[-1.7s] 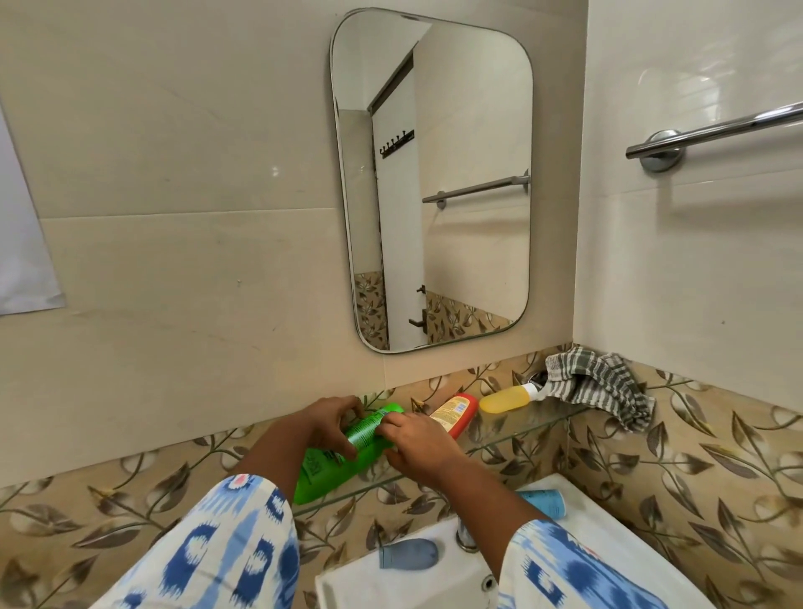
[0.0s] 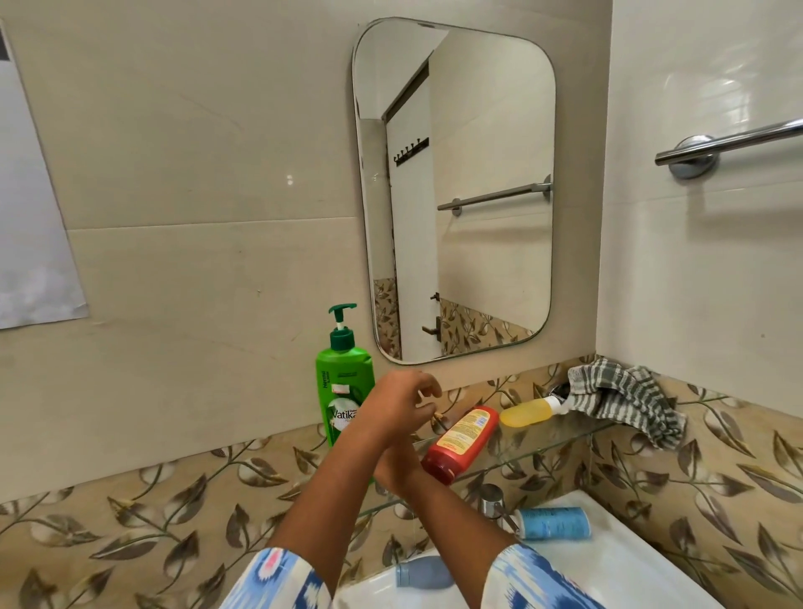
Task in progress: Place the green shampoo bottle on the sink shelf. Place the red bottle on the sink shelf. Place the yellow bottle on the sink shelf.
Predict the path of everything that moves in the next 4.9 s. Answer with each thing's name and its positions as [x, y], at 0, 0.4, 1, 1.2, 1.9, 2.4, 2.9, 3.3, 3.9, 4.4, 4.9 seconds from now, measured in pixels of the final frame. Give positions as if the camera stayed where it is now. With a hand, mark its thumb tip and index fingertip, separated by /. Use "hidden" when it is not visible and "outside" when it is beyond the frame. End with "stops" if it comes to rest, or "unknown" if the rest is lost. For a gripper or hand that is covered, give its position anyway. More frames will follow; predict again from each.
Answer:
red bottle: [462, 442] [462, 442] [461, 445] [458, 442] [448, 397] [439, 401] stops
yellow squeeze bottle: [531, 412] [531, 412] [531, 412] [531, 412] [531, 412] [531, 412] [531, 412] [516, 414] [518, 418] [511, 409] [521, 400]
left hand: [435, 403]/[442, 391] [429, 410]/[434, 406] [443, 427]/[448, 429] [438, 423]/[448, 431] [442, 414]/[433, 402] [436, 413]/[420, 405] [442, 420]/[417, 409] [525, 517]/[507, 476] [525, 560]/[497, 503] stops
right hand: [367, 457]/[370, 438] [383, 453]/[390, 419] [460, 486]/[454, 427] [463, 467]/[458, 421] [449, 376]/[450, 387] [443, 367]/[441, 384] [473, 368]/[459, 396] [535, 411]/[522, 389] [547, 416]/[524, 394] [514, 428]/[529, 400] [504, 413]/[534, 399]

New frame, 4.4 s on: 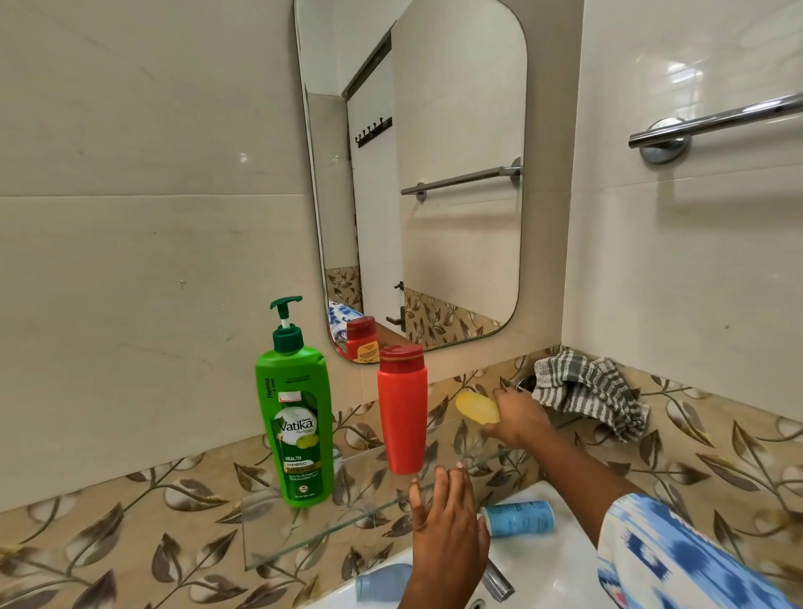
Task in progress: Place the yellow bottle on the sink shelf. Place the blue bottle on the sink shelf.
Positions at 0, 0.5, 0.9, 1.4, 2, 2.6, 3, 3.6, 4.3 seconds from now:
left hand: [491, 573]/[461, 508] [491, 569]/[463, 506] [485, 563]/[460, 500] [475, 548]/[460, 498] outside/[367, 603] outside/[351, 571] outside/[349, 575] outside/[353, 581] outside/[404, 558]
right hand: [481, 426]/[496, 396] [472, 411]/[502, 395] [472, 419]/[502, 404] [485, 441]/[515, 416] [415, 570]/[407, 557] [400, 587]/[388, 563] [401, 577]/[395, 556] [390, 565]/[377, 536] [407, 516]/[396, 493]

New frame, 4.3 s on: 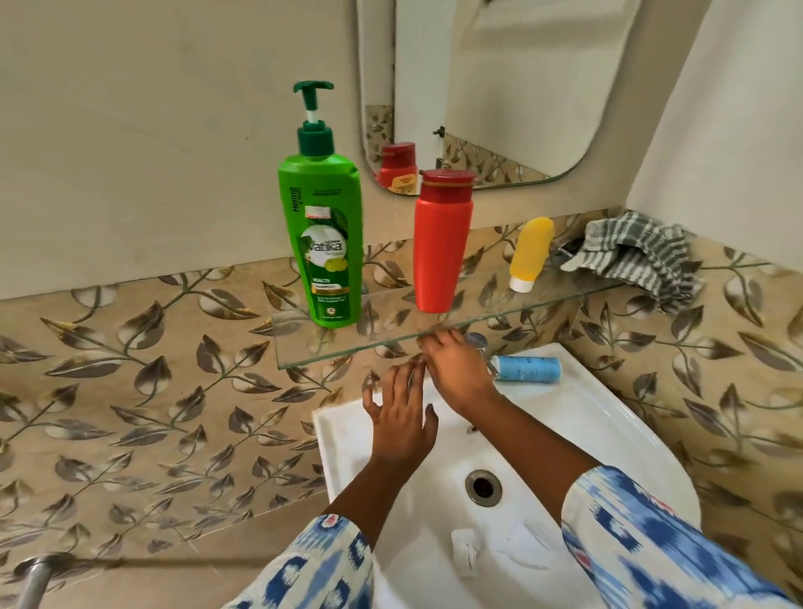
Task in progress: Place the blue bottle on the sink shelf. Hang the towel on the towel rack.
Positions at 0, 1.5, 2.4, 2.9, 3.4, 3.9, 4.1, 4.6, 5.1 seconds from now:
light blue pump bottle: [524, 369] [541, 334] [568, 341] stops
checked towel: [634, 255] [634, 255] [634, 255] [633, 250] [681, 277] outside outside outside outside
left hand: [431, 423]/[421, 382] [506, 411]/[496, 377] [504, 413]/[493, 379] [529, 415]/[518, 372] [639, 352]/[641, 319] outside outside outside outside
right hand: [428, 350]/[419, 330] [522, 361]/[539, 342] [532, 375]/[552, 343] [649, 292]/[670, 280] [751, 251]/[752, 249] outside outside outside outside

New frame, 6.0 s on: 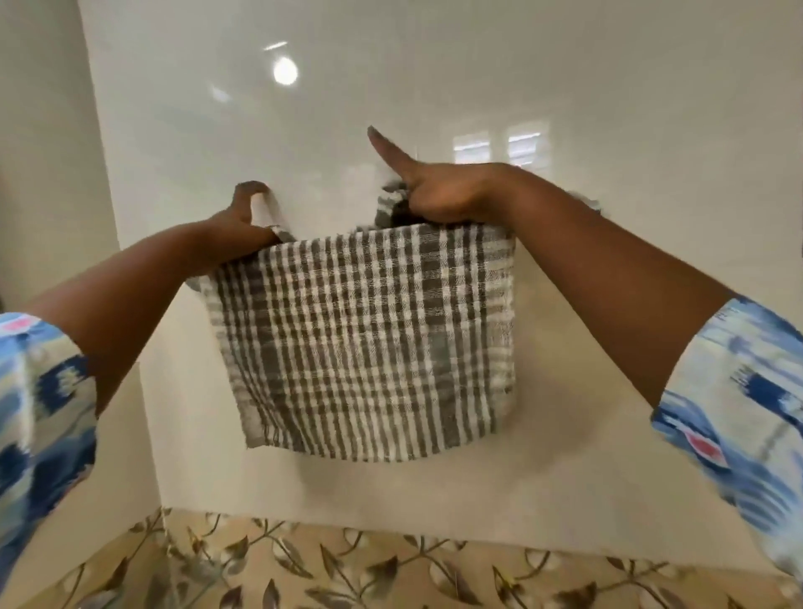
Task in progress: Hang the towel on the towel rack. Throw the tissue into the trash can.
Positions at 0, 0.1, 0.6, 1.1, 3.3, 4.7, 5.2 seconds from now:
checked towel: [370, 339] [370, 342] [375, 354] [343, 441] hidden hidden hidden
left hand: [293, 238]/[272, 192] [285, 240]/[267, 192] [263, 226]/[272, 238] outside outside unknown
right hand: [399, 207]/[373, 130] [402, 221]/[390, 161] [387, 200]/[400, 208] outside outside outside outside

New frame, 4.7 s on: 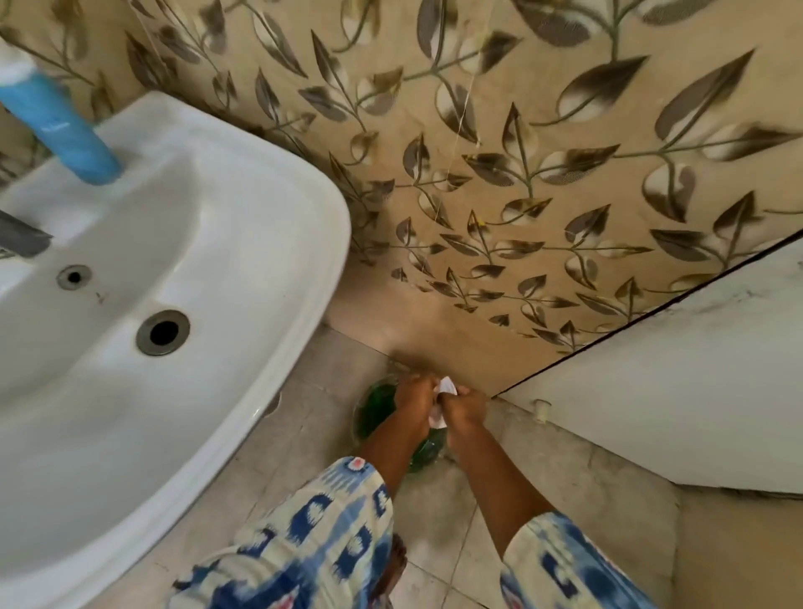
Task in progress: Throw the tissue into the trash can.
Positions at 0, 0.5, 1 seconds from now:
white tissue scraps: [443, 401] [413, 420] [409, 424]
right hand: [438, 395]/[437, 392] [416, 412]/[409, 416] [417, 416]/[407, 416]

